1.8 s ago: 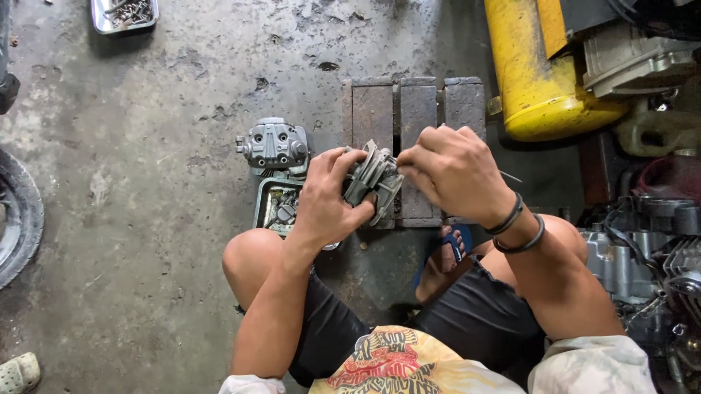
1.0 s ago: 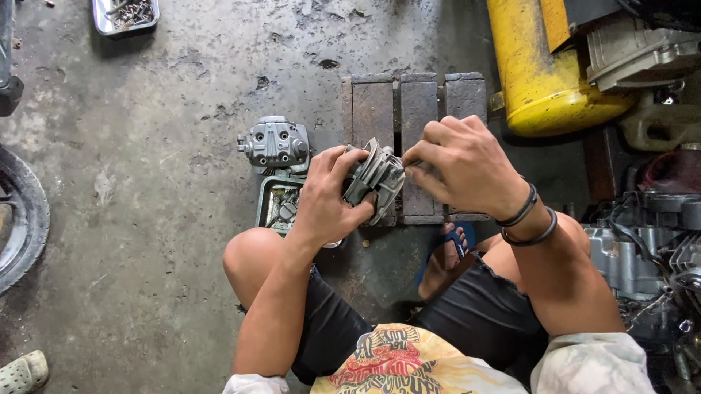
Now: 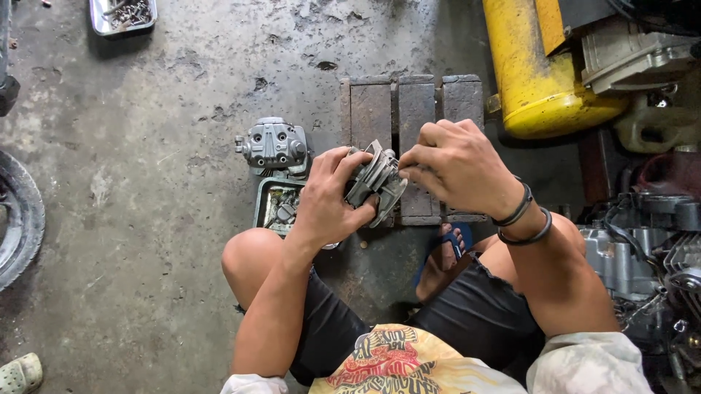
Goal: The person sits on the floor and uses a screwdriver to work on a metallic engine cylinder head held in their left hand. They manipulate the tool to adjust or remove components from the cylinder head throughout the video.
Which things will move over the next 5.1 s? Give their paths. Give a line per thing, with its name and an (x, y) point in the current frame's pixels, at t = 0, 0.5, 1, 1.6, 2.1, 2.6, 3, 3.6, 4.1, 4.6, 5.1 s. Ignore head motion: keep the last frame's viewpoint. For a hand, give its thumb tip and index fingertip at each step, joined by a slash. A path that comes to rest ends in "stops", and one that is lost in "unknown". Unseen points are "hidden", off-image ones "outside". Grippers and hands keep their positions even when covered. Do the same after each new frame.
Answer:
small metal screwdriver: (403, 167) (400, 166) (397, 172) (401, 173) (402, 178) (404, 171) (412, 183) (411, 180) (416, 183) (423, 171) (421, 170)
left hand: (374, 202)/(370, 156) (373, 202)/(368, 156) (370, 200)/(366, 155) (371, 205)/(372, 159) (370, 207)/(371, 160) (373, 207)/(371, 160) (378, 210)/(380, 164) (377, 210)/(375, 163) (381, 211)/(382, 165) stops
right hand: (407, 171)/(408, 165) (404, 164)/(405, 159) (400, 174)/(403, 172) (405, 170)/(406, 169) (407, 178)/(407, 176) (407, 171)/(410, 168) (414, 185)/(418, 183) (407, 184)/(410, 182) (407, 187)/(417, 183) (421, 180)/(428, 175) (423, 178)/(427, 172)

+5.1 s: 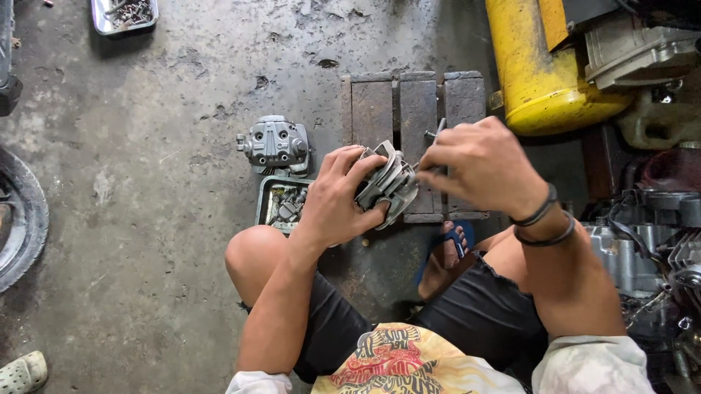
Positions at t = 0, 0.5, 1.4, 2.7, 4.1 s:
small metal screwdriver: (423, 167) (421, 170) (411, 174) (400, 166) (399, 167)
left hand: (384, 206)/(383, 159) (383, 204)/(381, 158) (377, 201)/(375, 156) (373, 200)/(367, 153) (375, 199)/(368, 152)
right hand: (425, 175)/(429, 170) (419, 181)/(425, 175) (406, 178)/(413, 169) (402, 165)/(404, 163) (396, 165)/(405, 162)

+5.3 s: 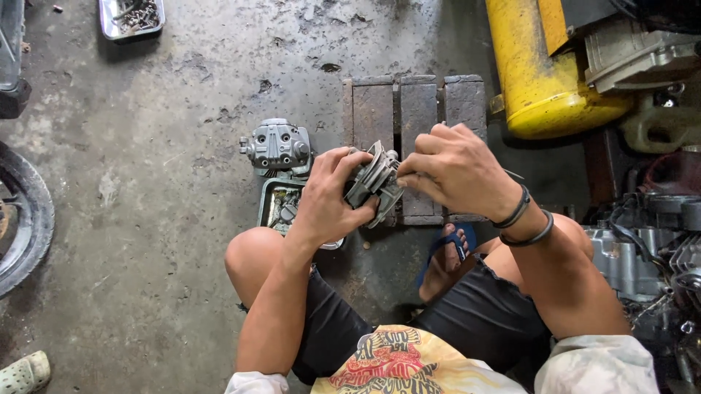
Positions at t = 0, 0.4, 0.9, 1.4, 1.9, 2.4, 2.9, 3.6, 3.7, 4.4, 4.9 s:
finned metal cylinder head: (375, 184) (375, 184) (379, 185) (383, 187) (379, 184) (384, 186) (383, 181) (363, 152) (361, 145) (381, 169) (387, 173)
small metal screwdriver: (402, 175) (403, 167) (408, 175) (431, 163) (415, 179) (425, 170) (418, 172) (432, 97) (439, 103) (443, 126) (420, 148)
left hand: (373, 204)/(369, 157) (373, 204)/(369, 155) (377, 207)/(375, 159) (381, 209)/(381, 163) (378, 206)/(376, 160) (382, 207)/(382, 162) (380, 200)/(379, 154) (362, 163)/(358, 121) (362, 150)/(351, 114) (384, 193)/(374, 133) (392, 191)/(386, 137)
right hand: (401, 178)/(408, 174) (402, 167)/(409, 165) (404, 178)/(413, 174) (440, 165)/(446, 159) (413, 180)/(419, 178) (427, 170)/(433, 167) (413, 175)/(417, 172) (435, 102)/(430, 90) (436, 106)/(436, 99) (450, 122)/(445, 117) (418, 150)/(412, 144)

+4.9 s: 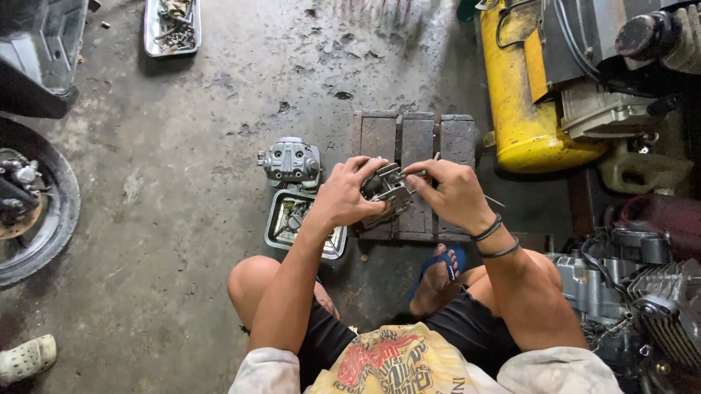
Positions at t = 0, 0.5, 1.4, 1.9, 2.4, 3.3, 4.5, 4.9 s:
small metal screwdriver: (413, 174) (410, 175) (416, 167) (415, 169) (414, 170) (413, 170) (430, 183) (435, 186)
left hand: (388, 208)/(386, 162) (385, 207)/(387, 160) (387, 206)/(387, 160) (385, 206)/(386, 160) (387, 206)/(386, 160) (386, 207)/(387, 161) (389, 223)/(393, 175) (396, 230)/(400, 183)
right hand: (411, 175)/(406, 170) (408, 176)/(410, 172) (413, 170)/(415, 164) (411, 171)/(415, 166) (410, 171)/(414, 167) (409, 170)/(413, 166) (425, 176)/(426, 178) (430, 184)/(433, 181)

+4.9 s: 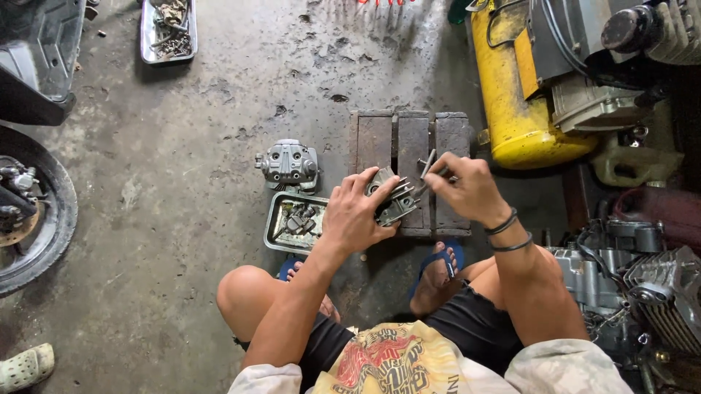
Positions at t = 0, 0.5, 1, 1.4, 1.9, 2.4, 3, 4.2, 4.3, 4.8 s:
finned metal cylinder head: (389, 197) (390, 198) (386, 199) (389, 201) (387, 199) (375, 194) stops
small metal screwdriver: (432, 181) (420, 188) (409, 195) (413, 192) (439, 182) (421, 173) (438, 155) (415, 180) (410, 184) (405, 184)
left hand: (394, 225)/(396, 178) (396, 226)/(398, 179) (395, 227)/(398, 179) (396, 226)/(396, 180) (393, 222)/(390, 175) (383, 214)/(366, 157) (380, 219)/(352, 157) (389, 226)/(365, 171) stops
right hand: (426, 178)/(429, 175) (419, 188)/(427, 186) (412, 199)/(418, 195) (414, 195)/(423, 190) (437, 181)/(442, 175) (424, 172)/(425, 168) (443, 161)/(440, 153) (418, 176)/(418, 173) (412, 181)/(412, 177) (401, 182)/(401, 179)

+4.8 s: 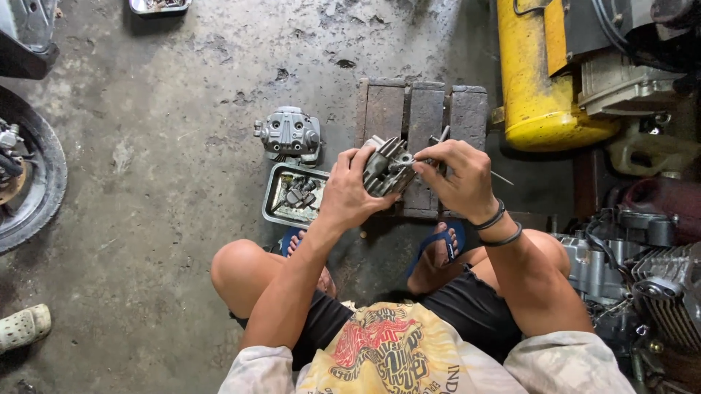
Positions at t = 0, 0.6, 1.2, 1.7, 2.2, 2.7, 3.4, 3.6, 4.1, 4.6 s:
finned metal cylinder head: (387, 167) (401, 176) (402, 177) (403, 177) (403, 177) (405, 179) (394, 141) (397, 142) (402, 145) (407, 151)
small metal screwdriver: (419, 162) (421, 182) (415, 183) (417, 181) hidden hidden hidden hidden hidden (434, 161)
left hand: (398, 200)/(373, 146) (411, 209)/(399, 158) (410, 209)/(400, 159) (409, 212)/(401, 160) (408, 212)/(401, 160) (413, 213)/(405, 162) (400, 173)/(395, 125) (402, 173)/(398, 126) (399, 181)/(403, 133) (406, 191)/(414, 143)
right hand: (416, 159)/(416, 156) (424, 183)/(436, 182) (417, 191)/(427, 189) (420, 183)/(439, 187) (427, 183)/(424, 175) (421, 183)/(425, 182) (424, 145)/(424, 147) (427, 147)/(429, 150) (432, 153)/(438, 157) (428, 164)/(441, 184)

